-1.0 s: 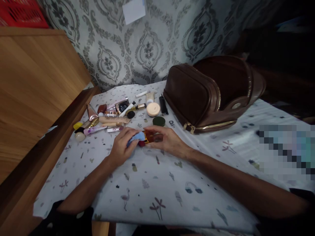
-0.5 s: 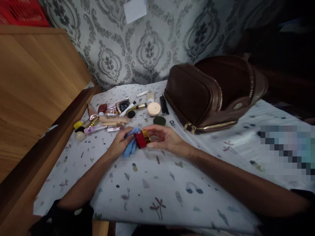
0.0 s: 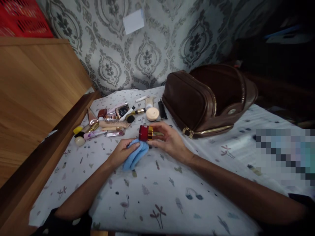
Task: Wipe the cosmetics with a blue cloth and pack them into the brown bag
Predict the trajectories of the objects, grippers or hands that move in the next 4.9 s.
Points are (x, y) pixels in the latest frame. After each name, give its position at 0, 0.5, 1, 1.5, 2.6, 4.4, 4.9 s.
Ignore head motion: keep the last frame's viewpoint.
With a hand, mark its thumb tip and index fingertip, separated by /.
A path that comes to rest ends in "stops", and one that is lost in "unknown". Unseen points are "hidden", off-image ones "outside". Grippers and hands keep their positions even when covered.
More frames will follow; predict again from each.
blue cloth: (135, 155) (129, 143) (133, 139) hidden (201, 116) hidden (120, 127)
amber bottle with red cap: (149, 133) (145, 143) (149, 133) (219, 66) hidden hidden hidden
left hand: (141, 143)/(141, 149) (131, 132)/(134, 130) (137, 124)/(137, 122) unknown
right hand: (147, 142)/(149, 127) (145, 148)/(141, 135) (147, 145)/(146, 124) (214, 78)/(214, 57) (194, 109)/(194, 103) (159, 149)/(153, 152) (137, 146)/(133, 148)

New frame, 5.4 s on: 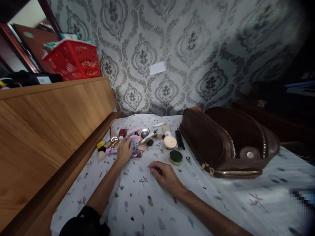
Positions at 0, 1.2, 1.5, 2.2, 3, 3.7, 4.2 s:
blue cloth: (133, 146) (145, 149) (139, 145) (136, 133) (130, 139) (139, 160) (137, 169)
pink tube with silver cap: hidden (136, 131) (136, 131) hidden hidden (151, 152) (147, 156)
round pink compact: (136, 138) (150, 144) stops
left hand: (132, 142)/(134, 139) (143, 145)/(145, 141) (137, 138)/(139, 134) (137, 130)/(138, 130) (132, 132)/(130, 130) (139, 152)/(142, 147) (137, 162)/(144, 161)
right hand: (152, 168)/(148, 169) (152, 168)/(149, 170) (153, 169)/(149, 169) (153, 172)/(146, 167) (152, 170)/(147, 162) (160, 160)/(159, 149) (157, 163)/(160, 160)

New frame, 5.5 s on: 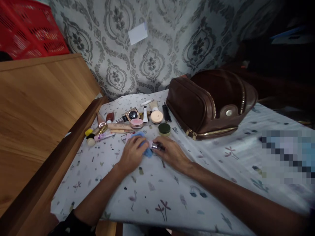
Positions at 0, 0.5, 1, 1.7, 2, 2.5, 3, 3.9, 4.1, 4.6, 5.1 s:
blue cloth: (144, 146) (132, 142) (132, 145) (132, 143) (145, 151) (136, 147) (131, 149) (135, 151) (133, 151) (135, 149) (139, 156)
pink tube with silver cap: (148, 144) (143, 144) (142, 144) (142, 144) (149, 147) (145, 147) (142, 147) (151, 143) (146, 142) (167, 156) (169, 171)
left hand: (142, 147)/(149, 143) (129, 141)/(133, 134) (128, 146)/(135, 138) (129, 146)/(135, 137) (141, 153)/(148, 143) (132, 149)/(139, 138) (128, 150)/(135, 139) (139, 149)/(141, 141) (137, 144)/(137, 141) (133, 140)/(136, 137) (147, 152)/(149, 150)
right hand: (154, 149)/(153, 146) (155, 150)/(149, 146) (155, 150)/(151, 145) (151, 150)/(150, 143) (150, 149)/(151, 145) (150, 151)/(148, 145) (151, 149)/(149, 141) (163, 128)/(165, 137) (158, 136)/(156, 135) (155, 137)/(152, 142) (149, 162)/(150, 166)

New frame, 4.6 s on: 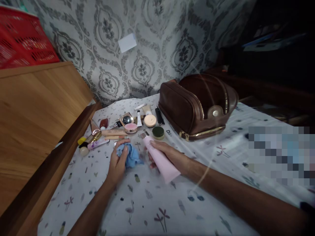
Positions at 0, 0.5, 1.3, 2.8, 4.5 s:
blue cloth: (129, 155) (134, 163) (133, 164) hidden hidden
pink tube with silver cap: (161, 161) (164, 176) (163, 177) (152, 134) hidden
left hand: (127, 146)/(130, 142) (142, 157)/(144, 155) (139, 154)/(143, 154) unknown
right hand: (148, 141)/(147, 147) (144, 168)/(146, 172) (142, 174)/(144, 171) (160, 131)/(160, 129) (190, 71)/(184, 74)

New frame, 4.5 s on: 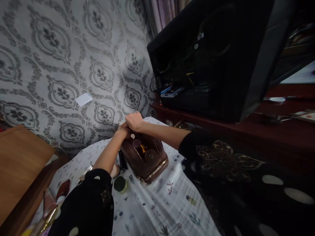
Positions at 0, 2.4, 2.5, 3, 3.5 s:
right hand: (128, 122)/(127, 123) (137, 123)/(135, 125) (137, 123)/(135, 125) (137, 122)/(134, 123) (137, 124)/(137, 125)

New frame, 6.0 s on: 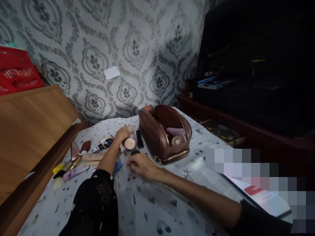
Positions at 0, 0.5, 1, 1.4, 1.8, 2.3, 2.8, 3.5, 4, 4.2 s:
blue cloth: (118, 167) (118, 167) (118, 167) (103, 177) (114, 168) (111, 172) (104, 183) (106, 181) (110, 176) (116, 174)
cream-colored tube: (129, 132) (128, 125) (127, 133) (131, 155) (133, 161) (131, 168) (131, 171) (133, 171) (129, 171) (130, 167)
round dark green jar: (135, 153) (139, 144) stops
left hand: (133, 132)/(128, 129) (129, 130)/(126, 124) (125, 142)/(124, 133) (111, 168)/(114, 161) (119, 160)/(122, 157) (121, 157)/(122, 164) (118, 159)/(121, 167) (117, 160)/(122, 158) (113, 159)/(119, 162) (117, 163)/(119, 157)
right hand: (133, 166)/(127, 167) (132, 162)/(128, 155) (131, 154)/(132, 143) (132, 157)/(135, 156) (135, 165)/(133, 158) (135, 172)/(128, 165) (133, 174)/(131, 166) (129, 180)/(130, 166) (128, 182)/(128, 166) (129, 175)/(130, 168)

